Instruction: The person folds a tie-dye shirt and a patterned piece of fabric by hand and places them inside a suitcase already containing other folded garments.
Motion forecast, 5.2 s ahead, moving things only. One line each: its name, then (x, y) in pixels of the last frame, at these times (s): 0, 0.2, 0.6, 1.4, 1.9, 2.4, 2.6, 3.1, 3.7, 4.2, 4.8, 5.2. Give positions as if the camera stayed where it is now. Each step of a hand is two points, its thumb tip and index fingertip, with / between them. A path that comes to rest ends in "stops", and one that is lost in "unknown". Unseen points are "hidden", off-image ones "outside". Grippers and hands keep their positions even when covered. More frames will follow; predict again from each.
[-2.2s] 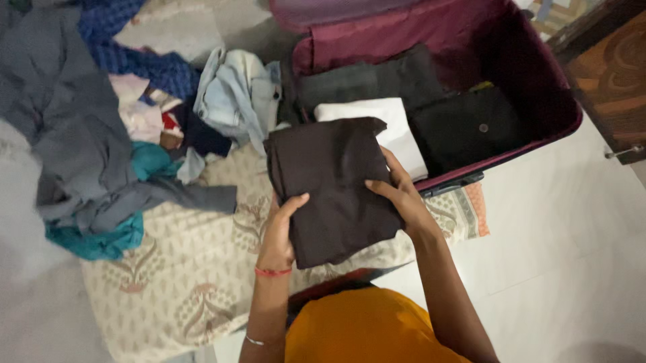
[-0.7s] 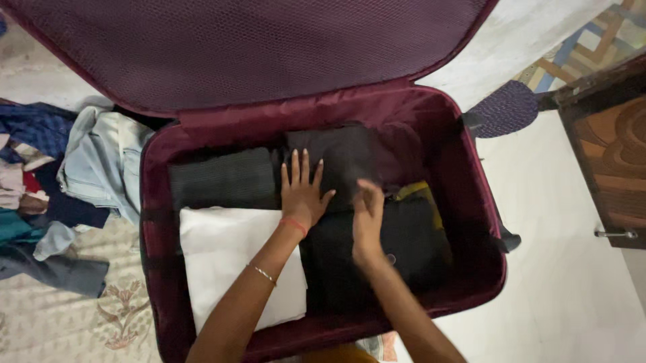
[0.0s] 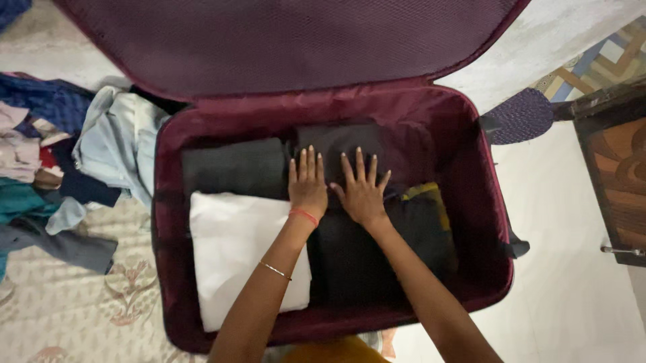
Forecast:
pastel tie-dye shirt: (17, 146) (17, 146) (17, 146) (17, 146) (17, 146) (17, 146) (17, 146) (17, 146) (46, 157) outside (11, 241) outside
left hand: (332, 186)/(319, 154) (333, 188)/(329, 159) (292, 244)/(284, 208) (142, 295)/(123, 260) (65, 324)/(48, 288) (19, 331)/(6, 300) (6, 319)/outside outside (36, 232)/(15, 206) (34, 216)/(37, 204) (45, 280)/(64, 273) outside/(32, 310)
right hand: (333, 186)/(345, 155) (333, 205)/(340, 166) (300, 259)/(292, 212) (154, 305)/(137, 276) (82, 332)/(68, 302) (24, 343)/(16, 312) (19, 319)/(16, 295) (17, 247)/(14, 231) (62, 185)/(64, 176) (22, 302)/(30, 292) outside/(34, 357) outside/(3, 318)

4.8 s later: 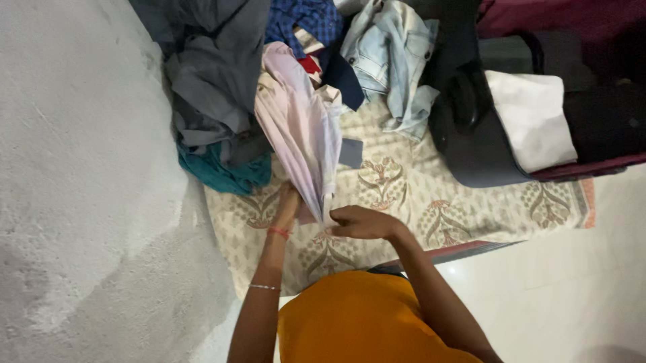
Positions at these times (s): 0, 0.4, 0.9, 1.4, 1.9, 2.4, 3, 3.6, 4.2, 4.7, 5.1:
pastel tie-dye shirt: (301, 131) (300, 134) (323, 148) (365, 186) (373, 178) (358, 183) (333, 158) (321, 182) (334, 176) (331, 165) (337, 165)
left hand: (300, 177)/(303, 176) (316, 190)/(328, 192) (348, 192)/(343, 179) (324, 175)/(327, 167) (289, 208)/(307, 180) (273, 247)/(239, 221) (281, 145)/(249, 132) (312, 213)/(290, 206) (270, 223)/(280, 211) (322, 209)/(332, 201) (277, 220)/(291, 205)
right hand: (329, 231)/(342, 229) (334, 247)/(339, 186) (395, 220)/(377, 210) (463, 225)/(450, 191) (469, 155)/(478, 149) (520, 158)/(493, 149) (452, 127)/(494, 103) (411, 207)/(436, 201) (451, 170)/(431, 165) (373, 190)/(338, 199) (426, 174)/(408, 173)

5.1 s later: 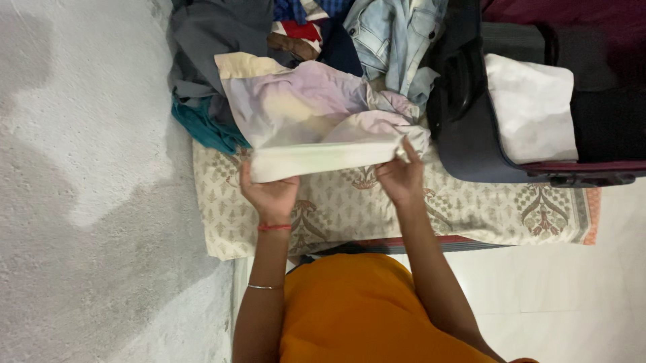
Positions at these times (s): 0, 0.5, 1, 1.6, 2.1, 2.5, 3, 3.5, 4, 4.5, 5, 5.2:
pastel tie-dye shirt: (315, 121) (321, 136) (326, 60) (316, 129) (313, 146) (318, 153) (318, 157) (312, 155) (311, 155) (310, 155) (307, 150) (310, 149)
left hand: (245, 162)/(260, 149) (169, 170)/(188, 153) (171, 48)/(183, 35) (226, 181)/(216, 188) (212, 212)/(211, 215) (243, 216)/(216, 214) (337, 230)/(329, 195) (283, 231)/(287, 206) (239, 228)/(243, 217) (216, 222)/(220, 215) (225, 194)/(210, 180) (268, 220)/(266, 187)
right hand: (405, 139)/(388, 140) (480, 134)/(477, 131) (473, 24)/outside (415, 167)/(412, 160) (420, 201)/(421, 188) (428, 203)/(429, 199) (439, 203)/(445, 198) (388, 227)/(395, 200) (409, 206)/(405, 204) (416, 218)/(412, 205) (401, 171)/(409, 151) (388, 202)/(393, 170)

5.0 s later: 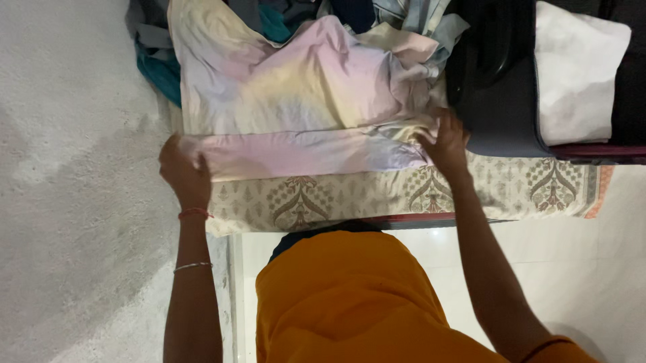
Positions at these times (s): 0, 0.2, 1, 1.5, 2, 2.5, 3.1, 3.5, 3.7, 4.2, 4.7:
pastel tie-dye shirt: (305, 103) (309, 102) (312, 105) (318, 137) (314, 136) (316, 133) (317, 131) (316, 126) (320, 126) (327, 121) (327, 124)
left hand: (201, 154)/(182, 135) (255, 185)/(253, 146) (218, 173)/(227, 153) (213, 214)/(234, 190) (281, 199)/(277, 174) (232, 193)/(241, 171) (327, 165)/(335, 158) (401, 156)/(400, 148) (408, 159)/(407, 152) (400, 151)/(393, 138) (397, 155)/(399, 140)
right hand: (416, 138)/(430, 113) (396, 173)/(408, 135) (457, 165)/(443, 151) (467, 206)/(450, 183) (395, 183)/(405, 157) (429, 172)/(434, 154) (455, 169)/(454, 152) (460, 164)/(461, 159) (467, 156)/(467, 152) (456, 160)/(467, 141) (461, 157)/(466, 151)

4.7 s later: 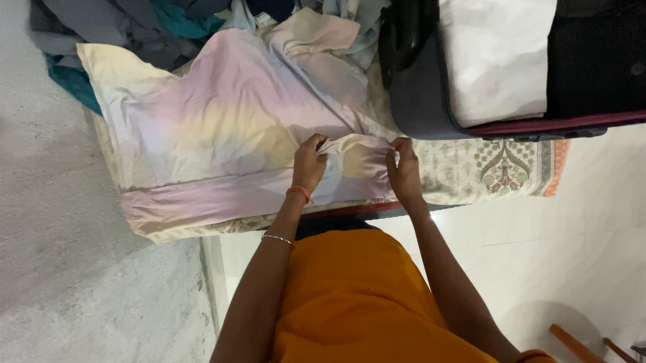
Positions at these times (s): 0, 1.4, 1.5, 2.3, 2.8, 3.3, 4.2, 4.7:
pastel tie-dye shirt: (244, 131) (238, 136) (238, 136) (234, 132) (235, 133) (235, 140) (225, 145) (225, 145)
left hand: (326, 155)/(326, 139) (336, 194)/(337, 178) (341, 207)/(339, 186) (334, 200)/(337, 193) (333, 204)/(335, 194) (326, 210)/(326, 204) (217, 202)/(206, 174) (210, 201)/(196, 171)
right hand: (390, 151)/(394, 143) (384, 174)/(394, 167) (382, 175)/(388, 172) (378, 148)/(382, 148) (377, 139)/(381, 135) (365, 113)/(380, 103) (288, 164)/(297, 135) (289, 173)/(297, 146)

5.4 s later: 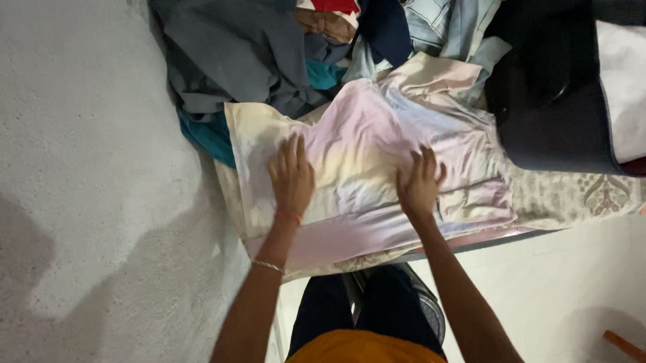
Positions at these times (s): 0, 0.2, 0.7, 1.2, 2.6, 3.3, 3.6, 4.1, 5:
pastel tie-dye shirt: (358, 173) (356, 175) (350, 178) (352, 181) (360, 173) (355, 158) (359, 160) (358, 169) (349, 158)
left hand: (308, 165)/(299, 138) (275, 129)/(274, 113) (253, 146)/(254, 142) (257, 145)/(258, 143) (263, 151)/(258, 134) (238, 126)/(234, 109) (236, 119)/(233, 108) (234, 139)/(240, 126) (222, 111)/(205, 108)
right hand: (399, 169)/(414, 153) (396, 108)/(401, 89) (407, 91)/(410, 83) (412, 100)/(414, 96) (405, 114)/(406, 101) (420, 91)/(420, 79) (438, 88)/(443, 78) (462, 114)/(469, 108) (432, 86)/(435, 72)

